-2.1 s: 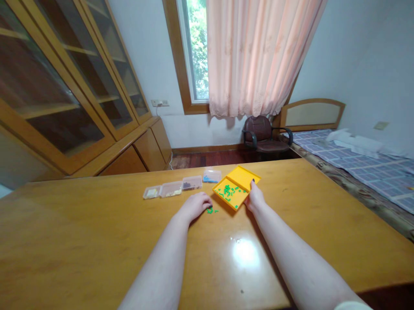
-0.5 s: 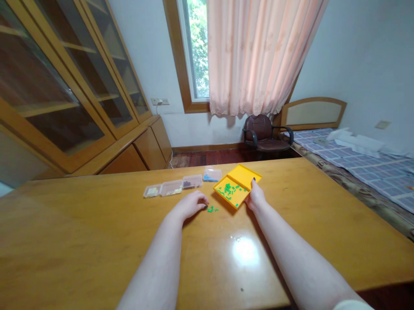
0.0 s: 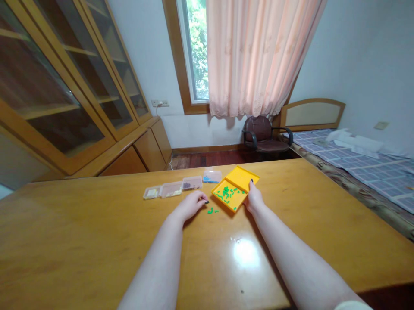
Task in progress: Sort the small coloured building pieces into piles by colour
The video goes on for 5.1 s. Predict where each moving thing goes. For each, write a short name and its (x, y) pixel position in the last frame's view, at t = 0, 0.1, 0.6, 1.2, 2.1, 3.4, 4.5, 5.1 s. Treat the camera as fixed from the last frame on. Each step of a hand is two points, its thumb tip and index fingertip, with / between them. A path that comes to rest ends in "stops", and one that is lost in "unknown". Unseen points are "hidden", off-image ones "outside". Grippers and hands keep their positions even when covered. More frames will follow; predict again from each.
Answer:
left hand: (206, 200)/(207, 202) (206, 195)/(209, 195) (205, 206)/(212, 208) (210, 209)/(213, 210) (206, 194)/(209, 191) (212, 192)/(214, 190) (211, 207)/(210, 207) (211, 194)/(213, 194)

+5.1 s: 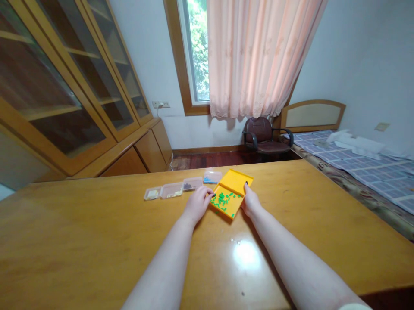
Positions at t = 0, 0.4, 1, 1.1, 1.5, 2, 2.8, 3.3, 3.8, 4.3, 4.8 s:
small green building pieces: (215, 212) (216, 212) (214, 210) (212, 204) (213, 193) (216, 212) (214, 196) (217, 212) (216, 206) (221, 199) (219, 201)
left hand: (211, 195)/(213, 195) (215, 204)/(215, 204) (213, 208)/(213, 209) (211, 201)/(211, 203) (209, 193)/(212, 188) (217, 212)/(217, 212) (212, 194)/(213, 189) (217, 213)/(219, 212) (216, 205)/(217, 207) (218, 203)/(205, 177) (213, 195)/(215, 187)
right hand: (243, 184)/(237, 183) (251, 181)/(245, 180) (251, 182)/(246, 180) (250, 182)/(245, 180) (245, 183)/(239, 181) (252, 182)/(246, 180) (245, 183)/(238, 181) (251, 182)/(245, 180) (251, 182)/(245, 180) (245, 182)/(236, 181) (243, 179)/(234, 180)

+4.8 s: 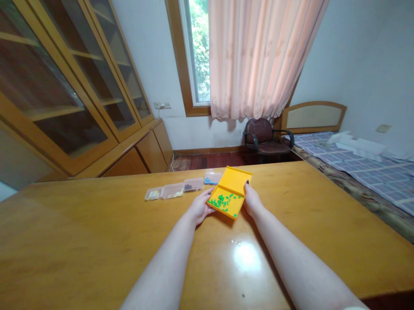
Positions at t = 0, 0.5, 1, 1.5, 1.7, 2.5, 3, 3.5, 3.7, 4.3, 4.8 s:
yellow hinged plastic case: (230, 194) (220, 197) (217, 195) (217, 192) (217, 194) (217, 196) (217, 197) (217, 195) (221, 196) stops
clear box of blue pieces: (213, 179) (213, 179) (213, 179) (213, 179) (213, 179) (213, 179) (211, 178) (213, 176) (221, 172) (218, 193) (220, 192)
left hand: (214, 196)/(215, 188) (208, 194)/(210, 187) (203, 189)/(209, 186) (210, 194)/(208, 185) (212, 198)/(208, 191) (212, 198)/(206, 192) (214, 203)/(216, 193) (217, 205)/(219, 192) (209, 198)/(211, 189) (199, 199)/(198, 187) (200, 196)/(194, 185)
right hand: (243, 180)/(235, 181) (234, 189)/(230, 185) (229, 194)/(228, 184) (225, 206)/(226, 184) (226, 206)/(226, 185) (223, 205)/(224, 192) (217, 181)/(217, 173) (217, 180)/(218, 168) (225, 179)/(228, 167) (223, 204)/(225, 181) (227, 200)/(225, 183)

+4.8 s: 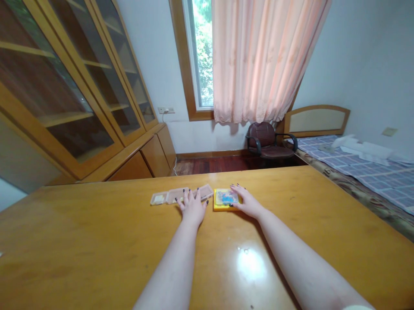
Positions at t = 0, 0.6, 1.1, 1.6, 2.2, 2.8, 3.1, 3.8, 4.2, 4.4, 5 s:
clear box of dark pieces: (204, 193) (202, 188) (227, 194) (227, 194) (227, 194) (227, 193) (227, 192) (228, 193) stops
clear box of pale yellow pieces: (177, 196) (177, 196) (177, 196) (177, 196) (177, 196) (178, 195) (185, 196) (190, 196) (195, 197) (196, 196) (224, 189)
left hand: (205, 202)/(199, 190) (199, 195)/(195, 186) (217, 200)/(220, 188) (218, 203)/(216, 187) (218, 205)/(218, 190) (195, 198)/(186, 189) (203, 203)/(196, 191) (200, 198)/(188, 191) (203, 203)/(191, 192) (197, 201)/(190, 191) (219, 197)/(215, 182)
right hand: (232, 205)/(230, 188) (232, 203)/(230, 188) (233, 201)/(234, 183) (234, 200)/(235, 183) (240, 189)/(234, 182) (236, 194)/(235, 182) (230, 200)/(232, 184) (234, 199)/(234, 186) (237, 194)/(236, 185) (236, 195)/(236, 185) (235, 199)/(236, 181)

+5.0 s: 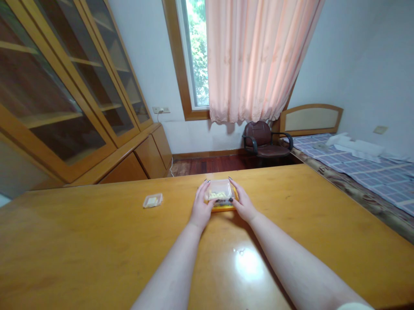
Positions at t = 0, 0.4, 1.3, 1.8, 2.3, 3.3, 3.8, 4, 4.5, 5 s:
small clear box of white pieces: (153, 201) (153, 201) (153, 201) (153, 201) (162, 202) (221, 183) stops
left hand: (214, 197)/(210, 182) (215, 197)/(210, 182) (216, 200)/(210, 183) (176, 187)/(171, 181) (160, 205)/(159, 196) (212, 202)/(203, 178) (216, 206)/(215, 188) (216, 204)/(215, 188) (215, 199)/(207, 180) (215, 199)/(212, 182)
right hand: (230, 199)/(231, 181) (231, 195)/(232, 181) (229, 197)/(231, 184) (237, 191)/(235, 181) (241, 188)/(237, 181) (232, 198)/(234, 182) (230, 204)/(229, 185) (231, 203)/(229, 185) (228, 198)/(233, 178) (227, 200)/(230, 180)

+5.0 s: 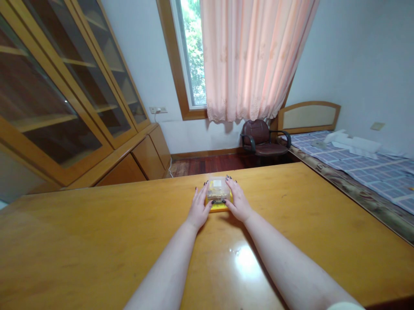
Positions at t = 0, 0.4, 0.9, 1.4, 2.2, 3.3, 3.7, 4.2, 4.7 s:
yellow hinged plastic case: (219, 201) (219, 201) (218, 199) (236, 187) (264, 184) (270, 190) stops
clear box of blue pieces: (219, 201) (218, 201) (218, 196) (238, 184) (266, 181) (272, 187) stops
clear box of dark pieces: (219, 195) (218, 196) (219, 191) (238, 180) (266, 177) (272, 182) stops
clear box of pale yellow pieces: (218, 189) (218, 189) (219, 185) (239, 175) (267, 172) (273, 176) stops
small clear box of white pieces: (217, 183) (217, 183) (217, 179) (239, 168) (268, 167) (274, 171) stops
left hand: (212, 200)/(208, 183) (213, 212)/(204, 188) (206, 201)/(199, 189) (206, 201)/(198, 190) (205, 200)/(199, 191) (205, 204)/(207, 202) (209, 203)/(206, 193) stops
right hand: (223, 201)/(226, 180) (224, 211)/(225, 184) (224, 212)/(228, 183) (236, 197)/(253, 178) (258, 192)/(284, 182) (235, 209)/(232, 205) (214, 202)/(216, 192) stops

